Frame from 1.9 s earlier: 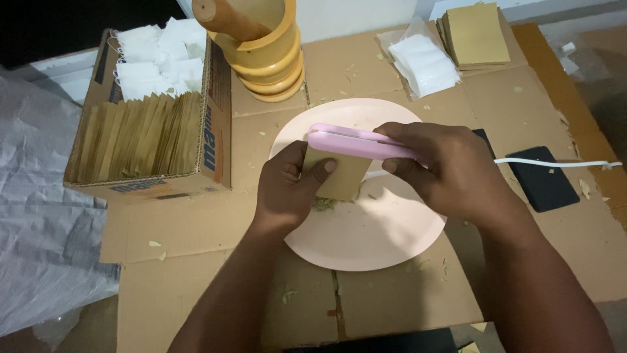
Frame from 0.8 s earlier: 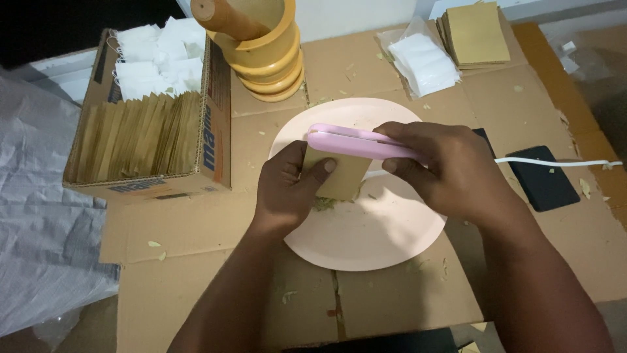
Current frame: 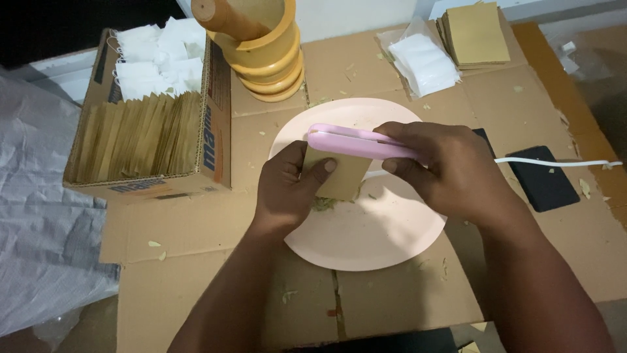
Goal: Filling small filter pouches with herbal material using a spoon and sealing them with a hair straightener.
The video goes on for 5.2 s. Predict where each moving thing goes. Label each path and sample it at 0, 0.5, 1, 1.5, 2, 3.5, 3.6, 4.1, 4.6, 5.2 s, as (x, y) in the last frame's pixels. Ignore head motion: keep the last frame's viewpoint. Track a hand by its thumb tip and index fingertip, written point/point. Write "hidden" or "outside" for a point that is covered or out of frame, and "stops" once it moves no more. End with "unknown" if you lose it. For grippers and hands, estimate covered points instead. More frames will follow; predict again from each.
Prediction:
pink hair straightener: (397, 148) (407, 128) (496, 103) (522, 102) (510, 107) stops
brown paper sachet: (337, 171) (336, 164) (337, 164) (338, 165) (338, 165) (332, 165) (330, 164) (333, 168) (341, 174) (71, 103)
left hand: (331, 162)/(320, 169) (329, 159)/(321, 166) (329, 160)/(326, 159) (329, 161)/(318, 168) (330, 159)/(324, 164) (313, 147)/(316, 146) (310, 146)/(313, 143) (323, 148)/(322, 125) (319, 151)/(349, 119) (41, 137)/(21, 118)
right hand: (389, 165)/(384, 130) (404, 152)/(392, 108) (495, 120)/(499, 109) (519, 120)/(529, 109) (453, 105)/(446, 87) (367, 166)/(362, 159) (366, 171)/(359, 163) (367, 165)/(351, 160) (370, 162)/(350, 142) (368, 145)/(365, 105)

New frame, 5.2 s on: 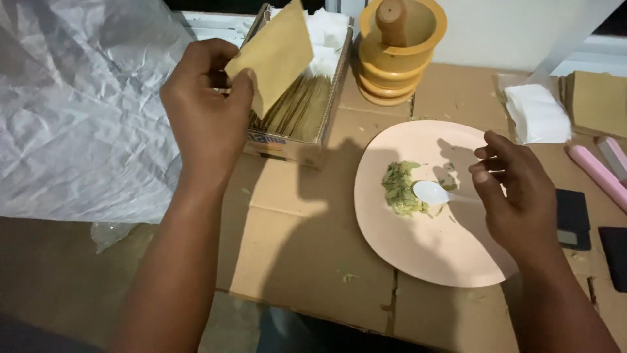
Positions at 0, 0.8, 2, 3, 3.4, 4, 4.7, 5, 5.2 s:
brown paper sachet: (271, 57) (279, 78) (293, 84) (301, 94) hidden hidden hidden hidden hidden
left hand: (241, 75)/(237, 57) (253, 91)/(256, 71) (272, 99)/(275, 96) (280, 92)/(292, 91) (278, 100)/(294, 94) (274, 100)/(292, 101) (254, 48)/(266, 46) (264, 53)/(279, 47) (263, 60)/(282, 52)
right hand: (481, 171)/(489, 134) (483, 172)/(492, 137) (483, 172)/(493, 137) (488, 171)/(497, 138) (488, 171)/(496, 138) (488, 171)/(497, 139) (491, 172)/(495, 141) (494, 176)/(501, 147) (498, 181)/(503, 152)

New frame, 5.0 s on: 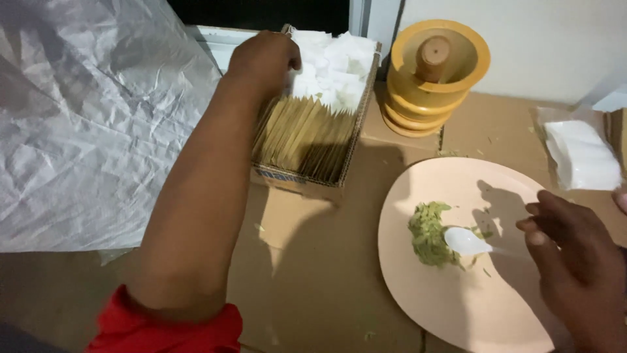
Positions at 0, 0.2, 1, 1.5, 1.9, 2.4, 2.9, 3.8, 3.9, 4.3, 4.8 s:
white filter pouch: hidden hidden hidden (293, 72) (296, 57) (298, 57) (297, 55) (455, 225) (470, 249) (499, 249) (494, 250)
left hand: (278, 79)/(294, 72) (276, 85)/(296, 77) (273, 71)/(292, 72) (264, 50)/(280, 56) (275, 42)/(285, 28) (277, 41)/(281, 44) (281, 44)/(289, 35) (449, 215)/(451, 206) (467, 237)/(467, 228) (488, 240)/(483, 213) (476, 240)/(474, 218)
right hand: (534, 231)/(542, 198) (538, 236)/(543, 202) (542, 237)/(547, 201) (538, 230)/(541, 198) (540, 231)/(544, 198) (535, 230)/(540, 199) (535, 231)/(540, 200) (525, 250)/(549, 206) (524, 257)/(548, 209) (521, 247)/(523, 225) (512, 244)/(515, 221)

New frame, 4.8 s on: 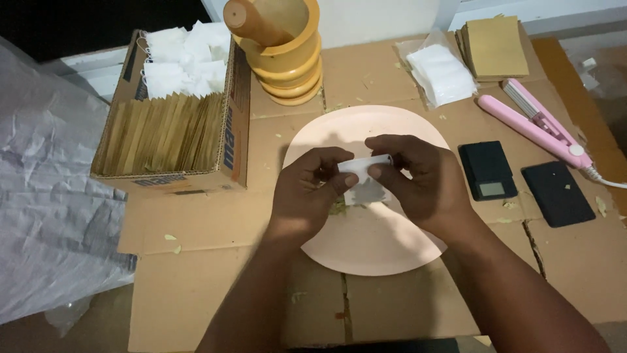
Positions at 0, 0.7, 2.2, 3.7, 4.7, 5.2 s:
white filter pouch: (365, 178) (356, 182) (349, 169) stops
left hand: (350, 175)/(347, 157) (353, 174)/(347, 156) (340, 169)/(337, 155) stops
right hand: (375, 168)/(369, 148) (369, 172)/(366, 147) (503, 201)/(512, 178) (511, 137)/(506, 118) (561, 136)/(553, 124) (561, 135)/(552, 123)

